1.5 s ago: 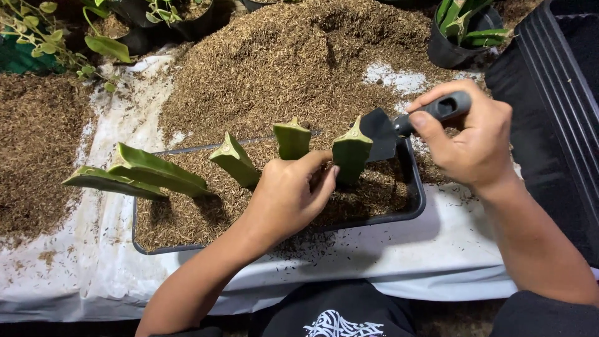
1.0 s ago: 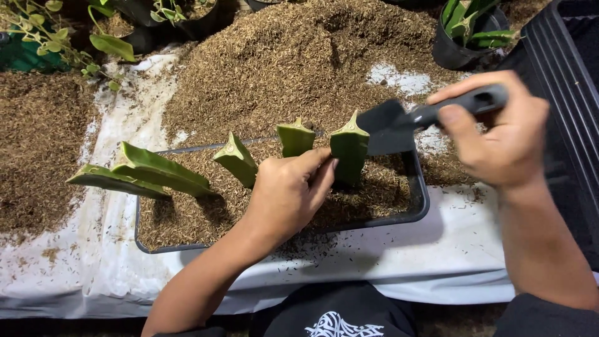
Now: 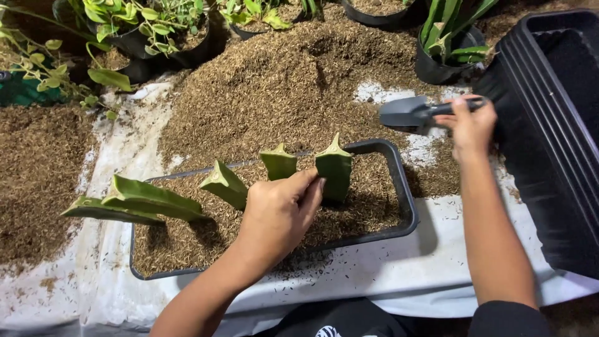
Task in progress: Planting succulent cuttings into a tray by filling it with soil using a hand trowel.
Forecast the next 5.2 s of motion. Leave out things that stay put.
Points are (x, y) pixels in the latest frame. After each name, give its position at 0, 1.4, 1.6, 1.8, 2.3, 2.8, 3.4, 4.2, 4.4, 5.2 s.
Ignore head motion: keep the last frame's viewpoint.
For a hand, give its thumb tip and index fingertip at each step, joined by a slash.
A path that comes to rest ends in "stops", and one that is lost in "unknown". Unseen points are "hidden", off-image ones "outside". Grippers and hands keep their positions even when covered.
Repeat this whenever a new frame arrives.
dark gray hand trowel: (426, 111) (443, 149) (439, 184) (410, 208) (426, 208) (478, 129) (387, 106) (406, 123) (440, 112) (368, 201)
right hand: (457, 99)/(463, 99) (501, 126)/(493, 137) (495, 159)/(486, 167) (454, 191)/(453, 189) (472, 199)/(475, 189) (547, 122)/(552, 118) (415, 92)/(416, 95) (470, 113)/(458, 109) (460, 153)/(455, 121) (359, 204)/(347, 198)

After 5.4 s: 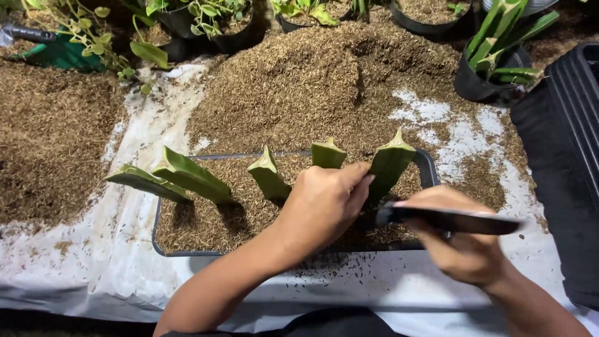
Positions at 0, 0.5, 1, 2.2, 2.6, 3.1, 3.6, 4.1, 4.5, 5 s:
dark gray hand trowel: (426, 216) (468, 179) (389, 138) (445, 147) (426, 221) (410, 212) (422, 218) (407, 211) (431, 213) (421, 136)
right hand: (408, 219)/(399, 208) (467, 180)/(505, 157) (407, 137)/(405, 130) (439, 156)/(476, 203) (412, 223)/(406, 216) (402, 213)/(388, 206) (403, 221)/(398, 221) (396, 211)/(385, 205) (420, 212)/(410, 207) (405, 151)/(410, 144)

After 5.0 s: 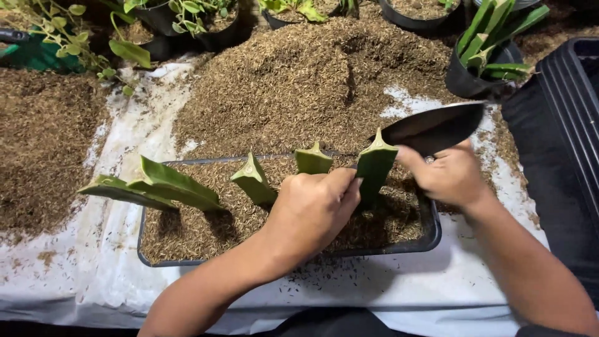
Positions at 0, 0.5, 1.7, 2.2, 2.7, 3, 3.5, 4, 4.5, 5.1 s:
dark gray hand trowel: (412, 139) (403, 107) (419, 120) (430, 113) (381, 115) (368, 122) (387, 126) (379, 117) (415, 90) (396, 119)
left hand: (352, 185)/(352, 184) (350, 184)/(351, 180) (353, 186)/(352, 163) (356, 182)/(354, 165) (352, 176)/(351, 181) (352, 179)/(351, 180) (348, 181)/(348, 179) (346, 182)/(351, 183) (343, 196)/(344, 179) (346, 197)/(346, 177)
right hand: (396, 154)/(401, 147) (403, 127)/(402, 122) (414, 117)/(401, 104) (435, 120)/(426, 102) (383, 122)/(379, 118) (370, 131)/(366, 129) (386, 138)/(400, 151) (379, 129)/(375, 120) (416, 98)/(416, 99) (397, 121)/(396, 123)

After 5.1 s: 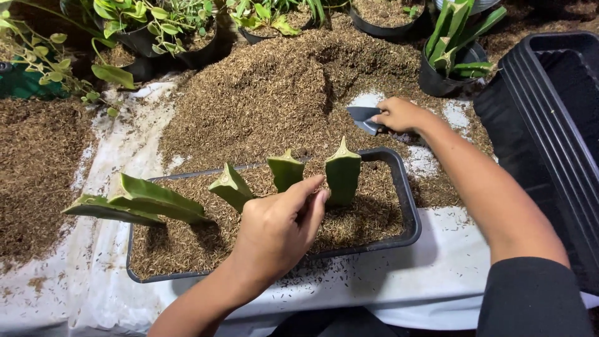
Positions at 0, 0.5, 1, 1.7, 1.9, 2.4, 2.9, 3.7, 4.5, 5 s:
dark gray hand trowel: (376, 120) (379, 127) (389, 125) (453, 191) (431, 211) (416, 218) (479, 179) (387, 209) (381, 215) (401, 223)
left hand: (322, 197)/(321, 178) (333, 188)/(328, 171) (332, 189)/(330, 172) (333, 187)/(330, 174) (335, 185)/(330, 173) (332, 186)/(329, 172) (333, 186)/(331, 172) (337, 183)/(319, 195) (100, 285)/(97, 299) (117, 162)/(127, 165)
right hand: (376, 121)/(377, 124) (392, 141)/(379, 121) (398, 131)/(394, 126) (476, 200)/(468, 192) (451, 217)/(443, 207) (427, 222)/(437, 211) (518, 194)/(480, 151) (383, 212)/(378, 197) (366, 219)/(357, 211) (385, 225)/(376, 218)

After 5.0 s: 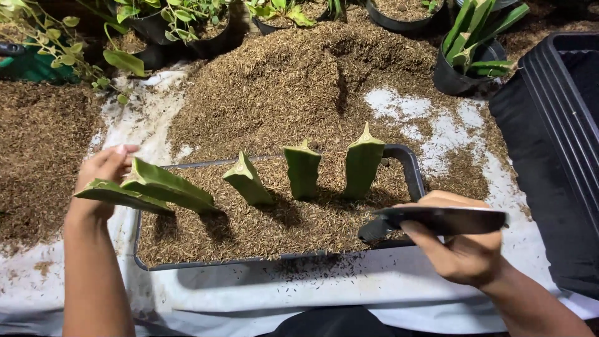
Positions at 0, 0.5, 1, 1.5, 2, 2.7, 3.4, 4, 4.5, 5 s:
dark gray hand trowel: (416, 219) (398, 211) (378, 224) (499, 155) (422, 134) (387, 123) (388, 143) (383, 155) (380, 161) (342, 158)
left hand: (126, 147)/(136, 150) (145, 128)/(186, 148) (140, 118)/(196, 147) (136, 118)/(195, 146) (131, 117)/(196, 143) (131, 115)/(195, 142) (136, 120)/(197, 142) stops
right hand: (399, 220)/(391, 213) (389, 211)/(380, 204) (373, 222)/(366, 215) (524, 148)/(499, 146) (421, 141)/(422, 122) (389, 135)/(389, 127) (400, 151)/(392, 139) (390, 157)/(373, 146) (393, 174)/(375, 169) (375, 165)/(373, 172)

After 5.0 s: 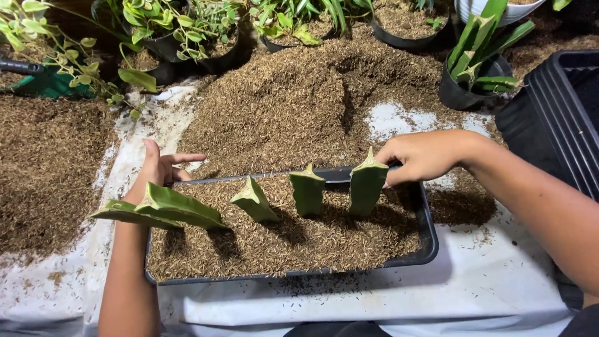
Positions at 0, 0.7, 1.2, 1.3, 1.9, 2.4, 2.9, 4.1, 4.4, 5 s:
dark gray hand trowel: (348, 175) (458, 137) (407, 108) (416, 92) (223, 167) (274, 157) (342, 140) (442, 177) (462, 179) (511, 209)
left hand: (147, 138)/(203, 157) (147, 138)/(205, 156) (139, 135)/(204, 154) (140, 136)/(205, 155) (136, 145)/(198, 166) (140, 144)/(192, 167) (138, 140)/(195, 161) (146, 142)/(199, 172) stops
right hand: (381, 182)/(379, 189) (473, 151)/(452, 129) (411, 117)/(409, 95) (416, 111)/(422, 83) (250, 171)/(232, 171) (306, 158)/(285, 158) (369, 147)/(353, 142) (445, 187)/(444, 181) (469, 186)/(468, 179) (532, 222)/(525, 209)

